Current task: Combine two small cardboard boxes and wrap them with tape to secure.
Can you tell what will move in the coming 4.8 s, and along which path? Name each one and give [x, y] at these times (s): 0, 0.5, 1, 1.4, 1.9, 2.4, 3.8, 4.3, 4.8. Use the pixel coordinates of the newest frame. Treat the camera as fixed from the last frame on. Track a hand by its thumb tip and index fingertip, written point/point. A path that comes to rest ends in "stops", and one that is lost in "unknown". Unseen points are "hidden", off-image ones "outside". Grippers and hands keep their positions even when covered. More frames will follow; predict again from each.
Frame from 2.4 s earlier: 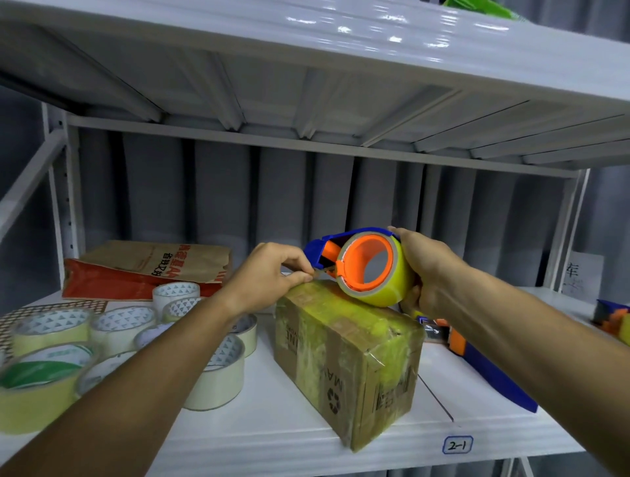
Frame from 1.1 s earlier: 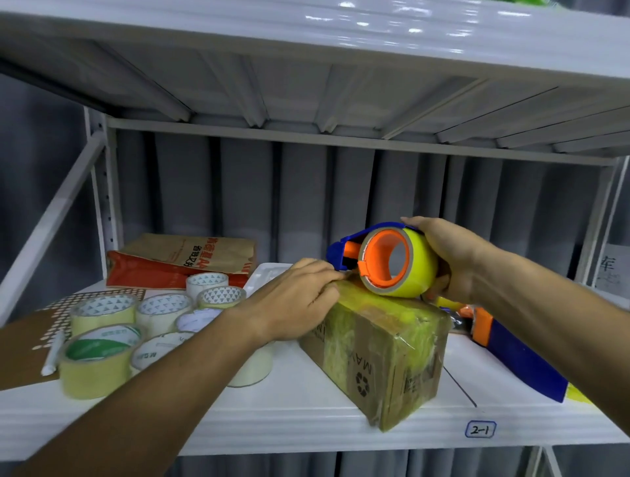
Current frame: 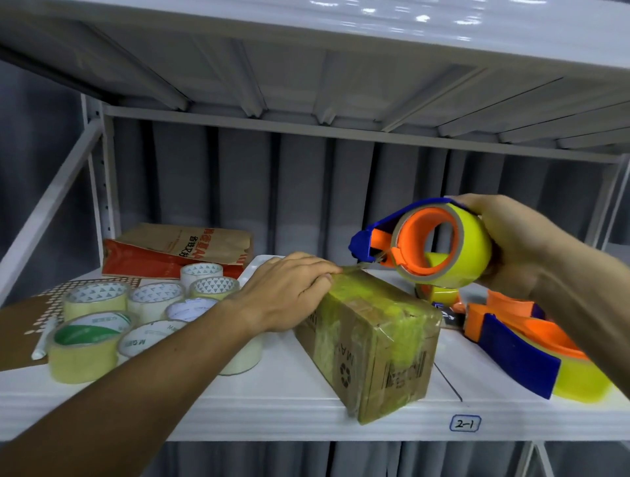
small cardboard box wrapped in yellow tape: [368, 341] [371, 340] [374, 341] [378, 340] [382, 342] [389, 343] [401, 341] stops
blue and orange tape dispenser with yellow tape: [428, 241] [423, 240] [473, 280] [484, 292] [547, 315] [562, 327] hidden [579, 413] [517, 418]
left hand: [328, 271]/[340, 271] [337, 272]/[353, 261] [342, 272]/[348, 278] [362, 272]/[363, 279] [377, 283]/[376, 288] [395, 293]/[408, 283] [422, 307]/[444, 294] [439, 313]/[443, 302] [432, 308]/[444, 303]
right hand: [443, 198]/[429, 214] [443, 197]/[426, 206] [490, 220]/[470, 232] [511, 239]/[481, 252] [571, 255]/[548, 267] [578, 272]/[554, 293] unknown

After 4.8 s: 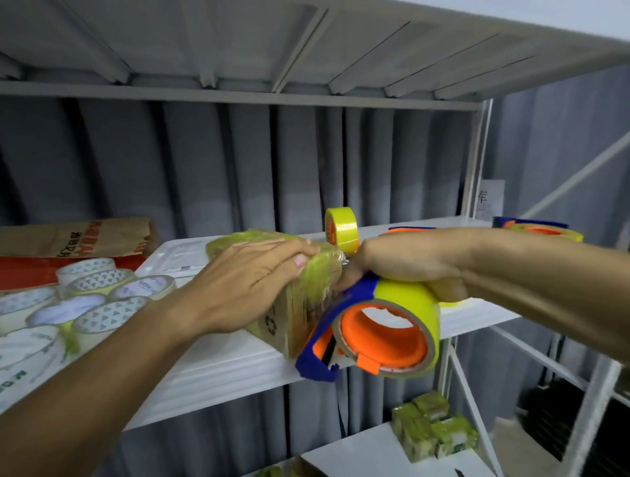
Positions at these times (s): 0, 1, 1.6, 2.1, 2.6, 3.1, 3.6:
small cardboard box wrapped in yellow tape: [290, 293] [287, 290] [276, 282] [269, 284] stops
blue and orange tape dispenser with yellow tape: [374, 328] [446, 241] [444, 241] [409, 225] [360, 218] [352, 225] [330, 225]
left hand: [299, 251]/[319, 246] [326, 270]/[312, 255] [290, 263]/[282, 252] [297, 233]/[286, 223] [299, 205]/[265, 179] [240, 196]/[264, 199] [237, 249]/[252, 245]
right hand: [348, 285]/[351, 290] [430, 185]/[429, 206] [432, 183]/[420, 205] [430, 165]/[424, 188] [383, 160]/[351, 182] [370, 170]/[339, 192] [340, 181]/[321, 202]

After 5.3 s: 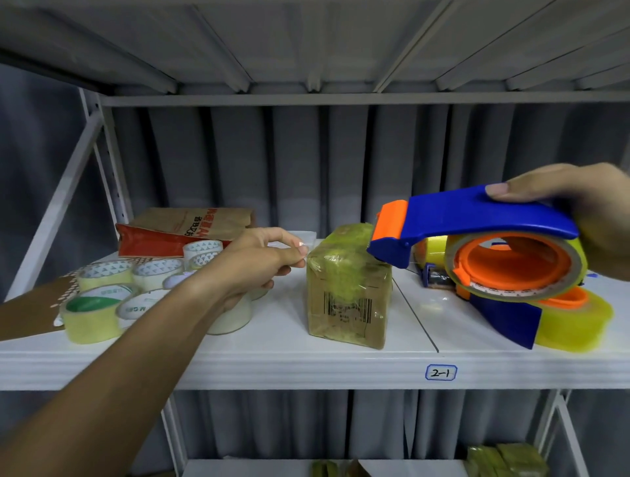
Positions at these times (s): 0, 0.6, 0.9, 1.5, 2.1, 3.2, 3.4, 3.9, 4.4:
small cardboard box wrapped in yellow tape: [350, 286] [350, 286] [350, 286] [356, 284] [356, 282] [363, 282] stops
blue and orange tape dispenser with yellow tape: [489, 242] [487, 251] [486, 250] [495, 255] [506, 262] [558, 252] [557, 254] [496, 257] [499, 256]
left hand: [308, 247]/[305, 250] [296, 257]/[295, 257] [333, 260]/[339, 248] [352, 260]/[360, 244] [350, 259]/[357, 246] [404, 261]/[403, 252] [402, 262]/[405, 251] [402, 260]/[405, 252] [400, 263]/[402, 256]
right hand: [557, 204]/[539, 215] [496, 215]/[476, 230] [495, 213]/[472, 230] [507, 220]/[482, 233] [529, 239]/[495, 254] [565, 228]/[524, 249] [531, 253]/[515, 254] [445, 234]/[479, 239] [472, 250]/[524, 250]

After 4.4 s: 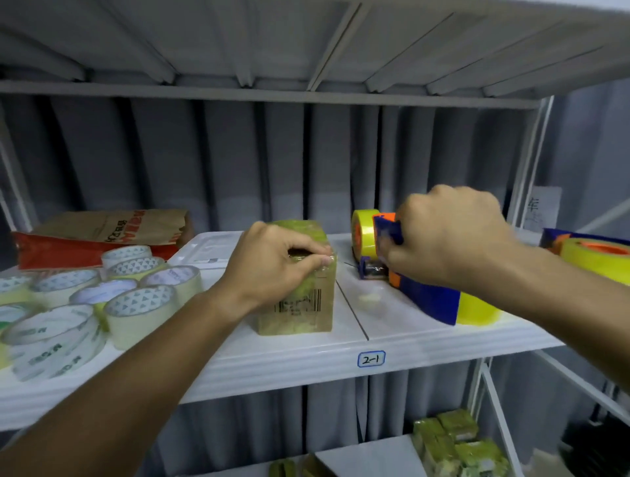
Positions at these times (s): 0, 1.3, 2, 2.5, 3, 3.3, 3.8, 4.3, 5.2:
small cardboard box wrapped in yellow tape: [296, 278] [311, 275] [311, 298] [310, 275] stops
blue and orange tape dispenser with yellow tape: [408, 246] [422, 228] [422, 235] [405, 232] [407, 219] [416, 224] [401, 233] [377, 230] [415, 236]
left hand: [326, 259]/[328, 252] [275, 261]/[263, 252] [291, 251]/[301, 238] [308, 245]/[304, 228] [336, 207]/[334, 196] [319, 205]/[336, 209] [298, 239]/[322, 235] [288, 236]/[300, 238] [267, 239]/[273, 252]
right hand: [387, 242]/[428, 240] [404, 199]/[422, 229] [417, 189]/[413, 211] [407, 188]/[399, 217] [428, 174]/[410, 188] [440, 178]/[420, 193] [430, 194]/[405, 212] [390, 188]/[370, 218] [427, 197]/[410, 222]

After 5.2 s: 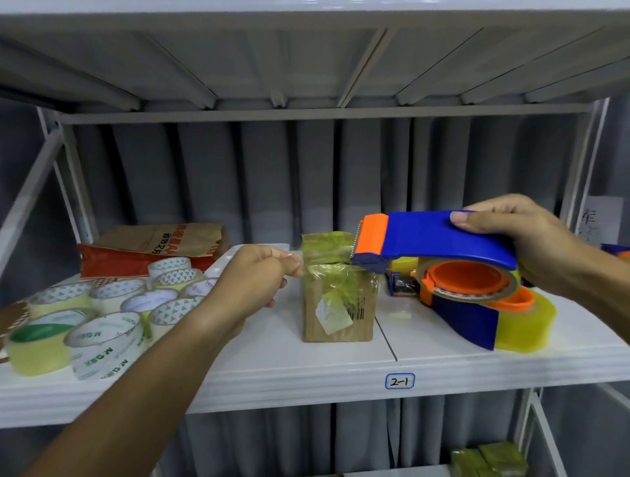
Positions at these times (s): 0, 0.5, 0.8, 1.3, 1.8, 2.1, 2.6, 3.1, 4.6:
blue and orange tape dispenser with yellow tape: [445, 256] [444, 260] [445, 263] [443, 263] [439, 263] [451, 264] [460, 270] [466, 271] hidden
left hand: [296, 254]/[302, 267] [299, 259]/[304, 267] [299, 263]/[277, 233] [344, 278]/[344, 259] [340, 272]/[340, 262] [331, 270]/[333, 263] [324, 272]/[319, 266] [359, 279]/[365, 256] [345, 275]/[345, 284]
right hand: [457, 217]/[440, 241] [448, 221]/[439, 245] [446, 221]/[439, 244] [450, 226]/[439, 249] [449, 230]/[436, 252] [458, 229]/[446, 255] [463, 237]/[460, 263] [465, 245]/[467, 267] [360, 259]/[381, 259]

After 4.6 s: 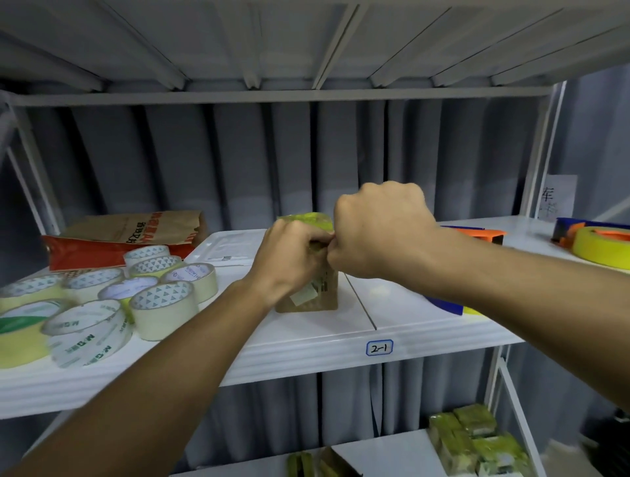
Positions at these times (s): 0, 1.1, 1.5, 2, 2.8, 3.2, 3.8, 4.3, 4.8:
small cardboard box wrapped in yellow tape: [307, 265] [312, 257] [309, 254] [309, 256] [327, 226] [560, 228] outside outside [447, 466]
blue and orange tape dispenser with yellow tape: hidden [400, 241] [405, 247] [401, 244] [428, 257] outside outside outside outside
left hand: [325, 251]/[324, 259] [337, 242]/[329, 233] [339, 254]/[312, 220] [327, 248]/[259, 219] [362, 236]/[285, 174] [626, 272]/[463, 158] outside outside outside/[416, 465]
right hand: [338, 234]/[357, 232] [377, 230]/[402, 239] [392, 231]/[413, 243] [390, 227]/[418, 246] [411, 255]/[458, 270] outside outside outside outside

